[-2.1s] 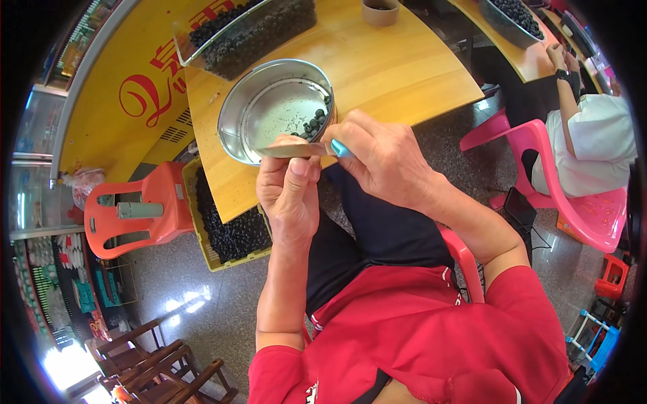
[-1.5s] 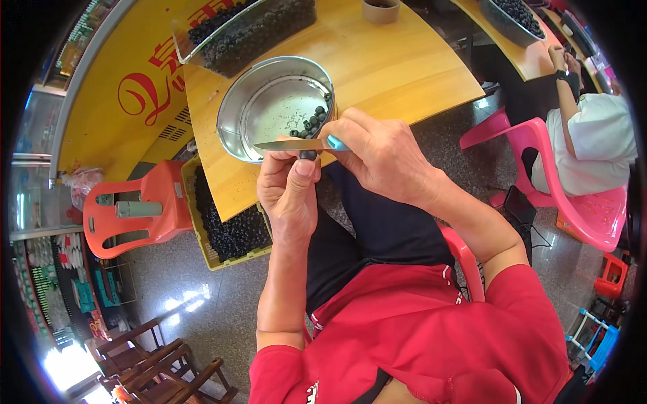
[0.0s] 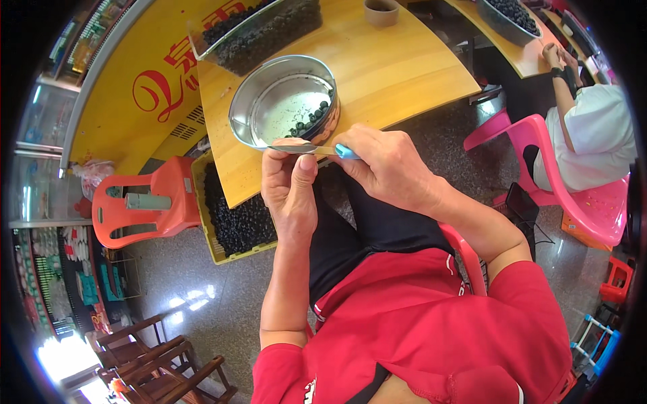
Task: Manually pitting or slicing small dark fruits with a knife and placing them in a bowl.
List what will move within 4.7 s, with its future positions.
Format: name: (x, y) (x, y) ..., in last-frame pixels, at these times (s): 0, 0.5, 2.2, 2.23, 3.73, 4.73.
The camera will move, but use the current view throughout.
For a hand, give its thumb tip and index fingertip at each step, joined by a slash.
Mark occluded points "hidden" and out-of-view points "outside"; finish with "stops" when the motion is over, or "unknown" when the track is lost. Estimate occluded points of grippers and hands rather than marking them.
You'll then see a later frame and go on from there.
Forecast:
knife with blue handle: (328, 150) (332, 146) (321, 120) (320, 122) (318, 134) (316, 136)
right hand: (341, 157)/(344, 145) (349, 151)/(354, 139) (323, 134)/(321, 142) (324, 133)/(319, 142) (323, 138)/(321, 151) (319, 140)/(318, 157)

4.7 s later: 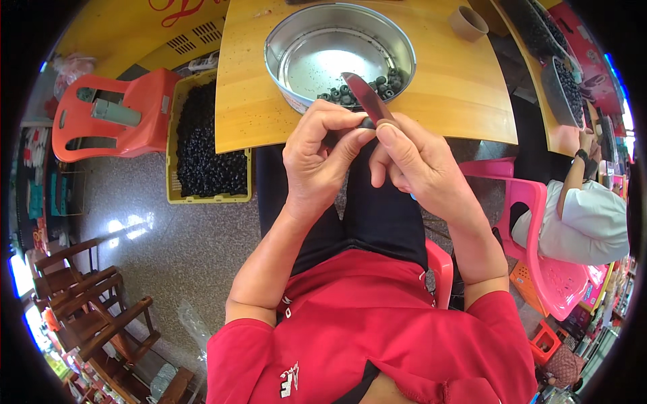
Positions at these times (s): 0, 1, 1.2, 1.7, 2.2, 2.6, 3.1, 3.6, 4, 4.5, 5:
knife with blue handle: (382, 116) (407, 113) (409, 117) (391, 135) (390, 140) (391, 138) (384, 149) (468, 118) (471, 126) (450, 88) (441, 106)
small dark round fruit: (367, 123) (371, 131) (371, 132) (367, 135) (367, 134) (369, 132) (366, 132) (322, 48) hidden hidden hidden
small dark round fruit: hidden hidden hidden hidden hidden hidden hidden hidden hidden (405, 91) (400, 121)
left hand: (367, 135)/(361, 119) (373, 143)/(373, 125) (371, 143)/(372, 126) (366, 141)/(364, 130) (364, 137)/(364, 127) (364, 137)/(365, 124) (358, 139)/(363, 128) (330, 16)/(348, 22) (380, 83)/(364, 75) (403, 102)/(392, 82) (394, 129)/(390, 109)
right hand: (389, 126)/(368, 139) (392, 123)/(381, 123) (395, 126)/(383, 130) (389, 145)/(387, 135) (382, 151)/(393, 147) (385, 149)/(393, 146) (386, 156)/(390, 147) (468, 119)/(442, 114) (474, 126)/(448, 116) (431, 95)/(412, 89) (423, 109)/(411, 118)

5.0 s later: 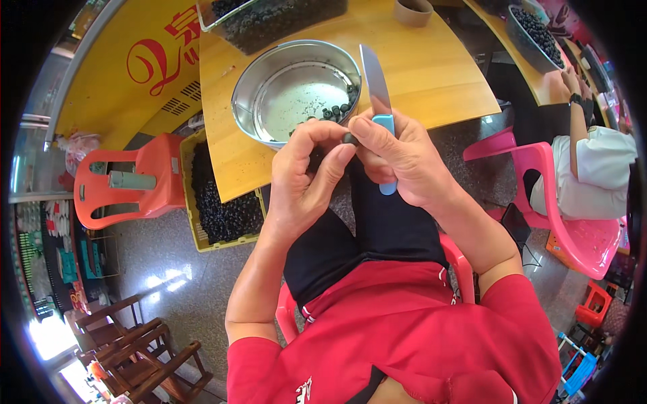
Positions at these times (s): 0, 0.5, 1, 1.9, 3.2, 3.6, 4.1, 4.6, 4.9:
knife with blue handle: (381, 111) (383, 114) (388, 119) (359, 156) (435, 109) (435, 89) (446, 66) stops
small dark round fruit: (350, 138) (349, 140) (353, 148) hidden (218, 224) hidden hidden hidden hidden
left hand: (348, 147)/(340, 131) (353, 151)/(348, 136) (349, 153)/(349, 143) (337, 159)/(336, 142) (211, 222)/(210, 215) (182, 232)/(186, 228) (258, 114)/(267, 103) (348, 96)/(341, 89) (328, 82)/(319, 76)
right hand: (362, 122)/(359, 133) (363, 125)/(354, 126) (369, 135)/(356, 137) (367, 160)/(367, 146) (431, 101)/(413, 103) (437, 85)/(425, 86) (444, 68)/(429, 64) (443, 74)/(427, 71) (441, 72)/(424, 69)

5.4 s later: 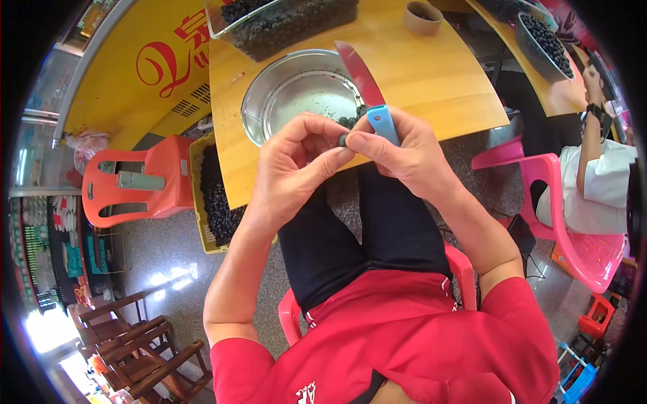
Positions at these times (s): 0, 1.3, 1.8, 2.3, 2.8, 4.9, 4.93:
knife with blue handle: (375, 104) (333, 171) (344, 147) (353, 139) (431, 117) (363, 130) (364, 129)
small dark round fruit: (344, 140) (316, 168) (311, 188) (337, 183) hidden hidden hidden
left hand: (347, 152)/(341, 132) (315, 178)/(315, 160) (312, 198)/(315, 183) (336, 193)/(328, 178) (294, 103)/(299, 95) (343, 179)/(342, 163) (343, 179)/(341, 163)
right hand: (356, 137)/(358, 139) (348, 183)/(349, 167) (354, 163)/(358, 153) (343, 170)/(342, 176) (414, 130)/(411, 141) (351, 167)/(353, 164) (350, 170)/(353, 167)

